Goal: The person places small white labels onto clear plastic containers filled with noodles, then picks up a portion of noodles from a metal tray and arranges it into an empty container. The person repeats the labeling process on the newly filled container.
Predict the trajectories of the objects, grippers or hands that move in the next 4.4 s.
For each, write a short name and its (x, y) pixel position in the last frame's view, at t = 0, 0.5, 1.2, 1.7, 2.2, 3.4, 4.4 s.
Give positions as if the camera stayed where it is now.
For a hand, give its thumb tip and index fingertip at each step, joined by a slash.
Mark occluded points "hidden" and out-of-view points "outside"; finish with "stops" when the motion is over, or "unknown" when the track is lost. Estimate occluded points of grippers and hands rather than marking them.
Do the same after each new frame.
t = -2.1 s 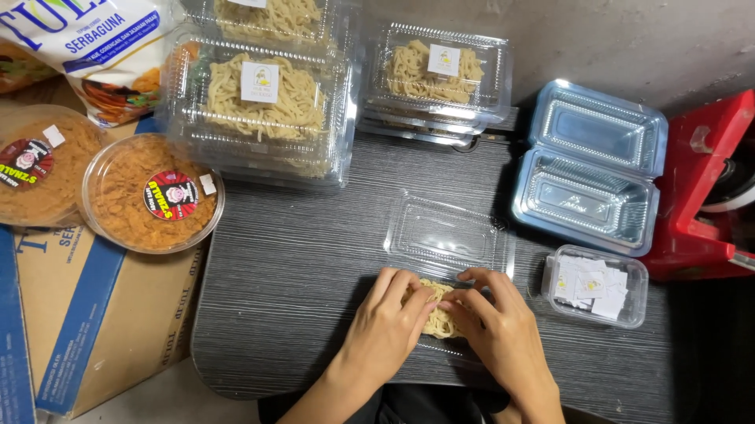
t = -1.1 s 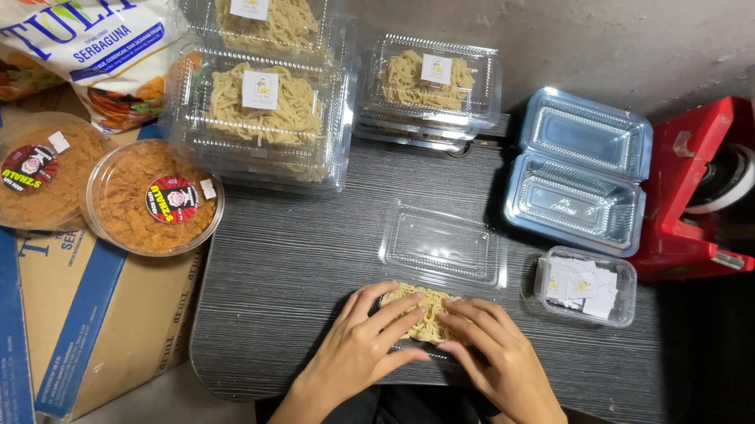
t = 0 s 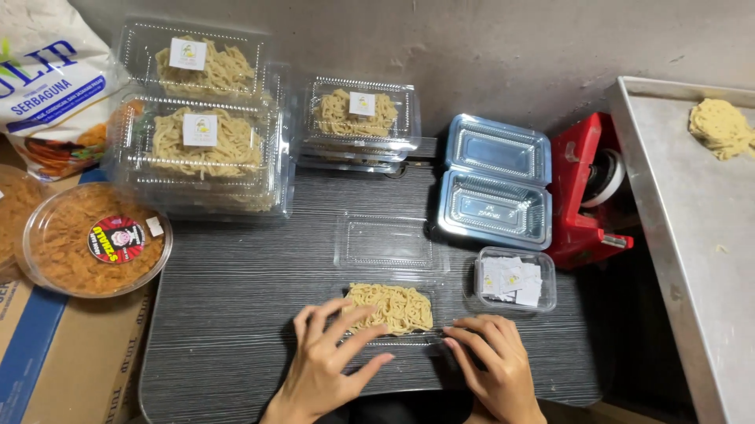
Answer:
clear plastic clamshell container of noodles: (388, 311) (372, 321) (367, 320) stops
strip of clear tape: hidden hidden hidden hidden (613, 208) (617, 255) (609, 276)
left hand: (392, 357)/(384, 330) (341, 303)/(283, 243) (315, 353)/(341, 343) (404, 361)/(397, 315) stops
right hand: (449, 341)/(448, 330) (427, 353)/(428, 338) (588, 290)/(596, 270) (613, 228)/(613, 234) (625, 220)/(622, 220) (615, 256)/(628, 264) (609, 278)/(616, 278)

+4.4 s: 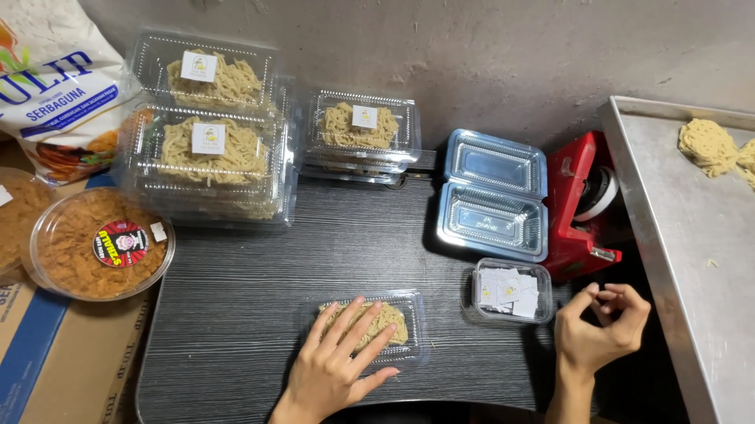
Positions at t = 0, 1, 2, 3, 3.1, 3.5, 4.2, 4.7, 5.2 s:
strip of clear tape: (603, 290) (432, 323) (423, 313) (420, 330) (415, 329) hidden hidden hidden hidden
strip of clear tape: hidden hidden hidden hidden hidden hidden hidden (598, 227) (613, 253)
right hand: (603, 292)/(609, 292) (428, 332)/(441, 307) (422, 325)/(427, 296) (431, 331)/(437, 323) (423, 330)/(424, 331) (446, 325)/(446, 332) (602, 248)/(607, 255) (605, 239)/(605, 239) (614, 252)/(617, 251)

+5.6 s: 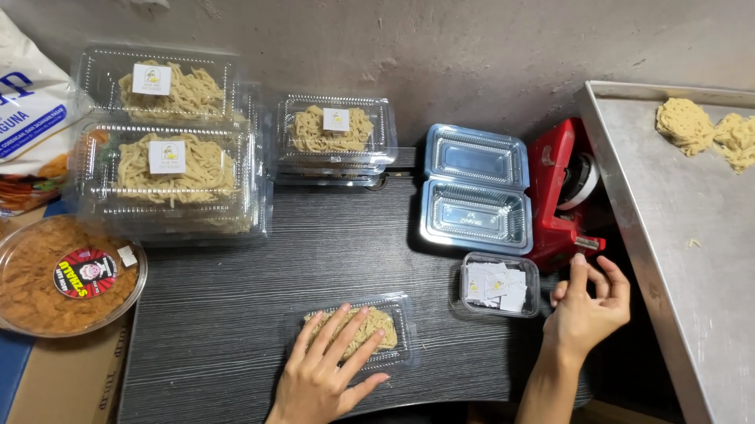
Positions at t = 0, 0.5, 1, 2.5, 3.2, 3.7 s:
clear plastic clamshell container of noodles: (352, 332) (351, 333) (349, 335) (357, 317) stops
strip of clear tape: (589, 258) (587, 261) (588, 271) (420, 346) (412, 343) (408, 342)
left hand: (390, 373)/(383, 330) (390, 372)/(382, 329) (390, 375)/(382, 330) (382, 327)/(373, 319) (389, 397)/(387, 328) (392, 387)/(387, 327)
right hand: (583, 256)/(596, 262) (584, 260)/(592, 276) (588, 268)/(590, 285) (420, 345)/(434, 351) (409, 345)/(426, 348) (405, 344)/(425, 347)

